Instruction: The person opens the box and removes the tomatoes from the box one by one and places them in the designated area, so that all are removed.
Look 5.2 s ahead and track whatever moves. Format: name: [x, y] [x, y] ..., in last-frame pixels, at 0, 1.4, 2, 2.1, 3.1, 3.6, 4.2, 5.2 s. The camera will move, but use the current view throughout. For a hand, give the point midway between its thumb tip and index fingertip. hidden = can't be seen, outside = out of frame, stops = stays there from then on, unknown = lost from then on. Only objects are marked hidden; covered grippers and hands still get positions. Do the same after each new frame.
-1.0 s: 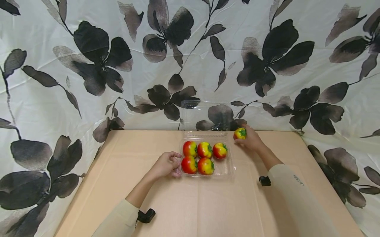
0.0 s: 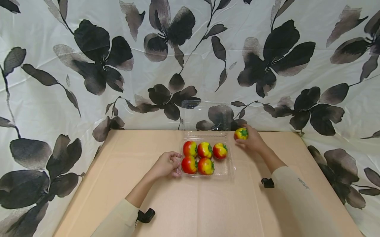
red and yellow tomato: [220, 151] [220, 151] [220, 151] [220, 151] [219, 151] [220, 151] [223, 151] [235, 151]
right hand: [239, 132] [225, 149] [218, 153] [218, 153] [217, 154] [217, 153] [219, 154] [230, 152]

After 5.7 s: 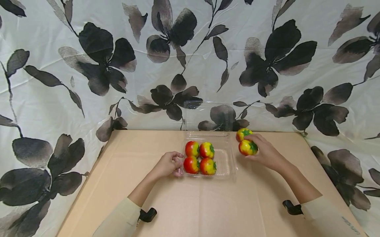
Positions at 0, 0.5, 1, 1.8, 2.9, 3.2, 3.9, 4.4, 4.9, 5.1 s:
red and yellow tomato: [248, 147] [257, 143] [264, 141] [264, 137] stops
right hand: [244, 149] [253, 144] [260, 142] [262, 137] [263, 135] stops

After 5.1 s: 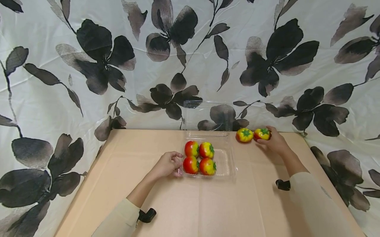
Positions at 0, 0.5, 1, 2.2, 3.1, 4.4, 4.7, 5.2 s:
right hand: [263, 133] [262, 130] [251, 135] [217, 158] [206, 166] stops

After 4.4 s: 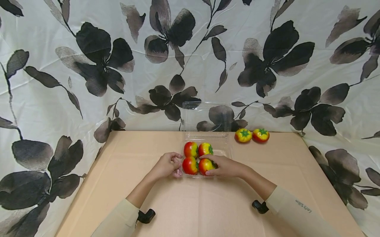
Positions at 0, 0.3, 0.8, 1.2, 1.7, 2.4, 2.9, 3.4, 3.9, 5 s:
red and yellow tomato: [207, 167] [207, 166] [208, 165] [213, 164] [221, 162] [235, 161] [245, 159] [259, 152] [267, 148] [280, 141]
right hand: [201, 167] [202, 166] [204, 167] [208, 166] [216, 165] [232, 163] [242, 160] [256, 153] [265, 149] [278, 140]

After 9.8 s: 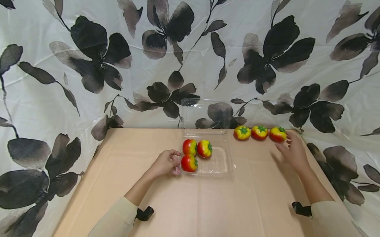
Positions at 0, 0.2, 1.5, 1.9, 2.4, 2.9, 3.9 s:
right hand: [280, 138] [275, 140] [226, 147] [214, 147] [207, 146] [201, 146] [199, 148]

